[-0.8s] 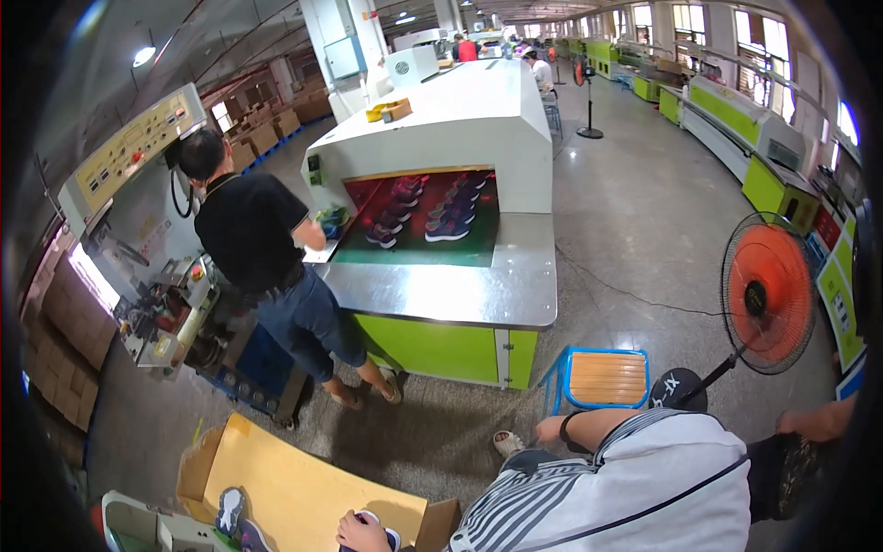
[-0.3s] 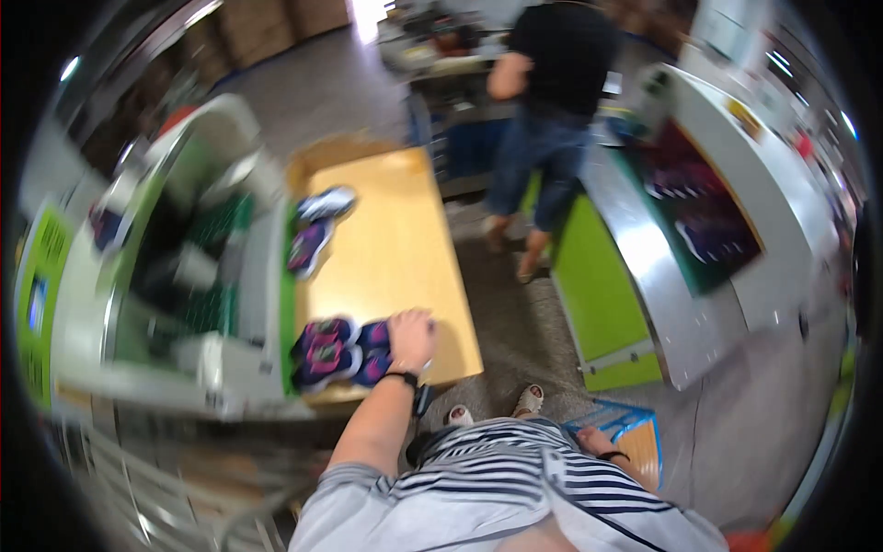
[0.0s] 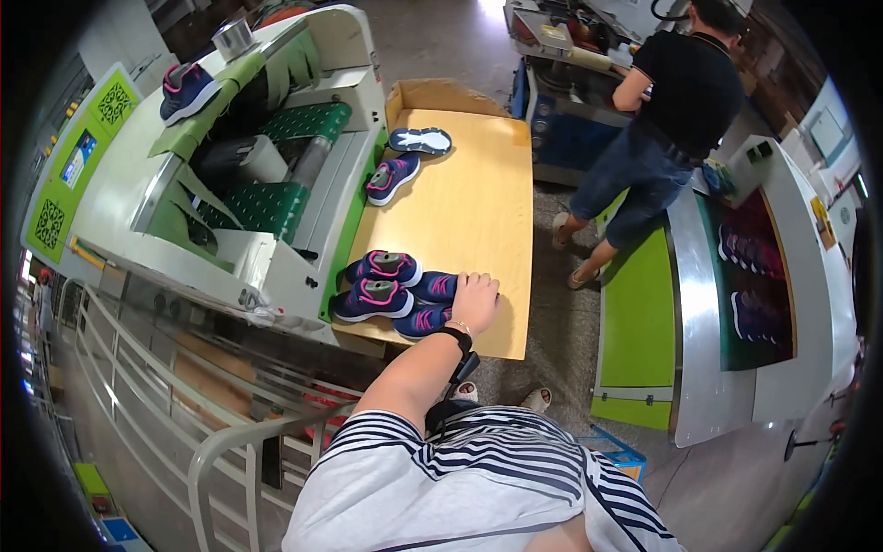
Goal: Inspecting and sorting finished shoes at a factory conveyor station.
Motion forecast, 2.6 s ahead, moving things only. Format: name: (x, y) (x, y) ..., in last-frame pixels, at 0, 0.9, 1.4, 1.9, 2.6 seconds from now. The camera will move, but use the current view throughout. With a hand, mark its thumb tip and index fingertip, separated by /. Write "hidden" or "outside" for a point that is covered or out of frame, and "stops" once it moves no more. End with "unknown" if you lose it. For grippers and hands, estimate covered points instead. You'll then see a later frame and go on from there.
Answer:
navy and pink sneaker: hidden (423, 177) (423, 177) (413, 233) (441, 298)
navy sneaker with black and white sole: (419, 141) (419, 141) (419, 141) (419, 141) (434, 170)
left hand: (497, 296)/(494, 290) (492, 313)/(491, 300) (495, 304)/(479, 283) (436, 290)/(382, 276) (446, 298)/(405, 292)
right hand: (575, 452)/(574, 455) (564, 310)/(561, 306) (451, 243)/(436, 215) (447, 241)/(413, 231) (449, 221)/(435, 209)

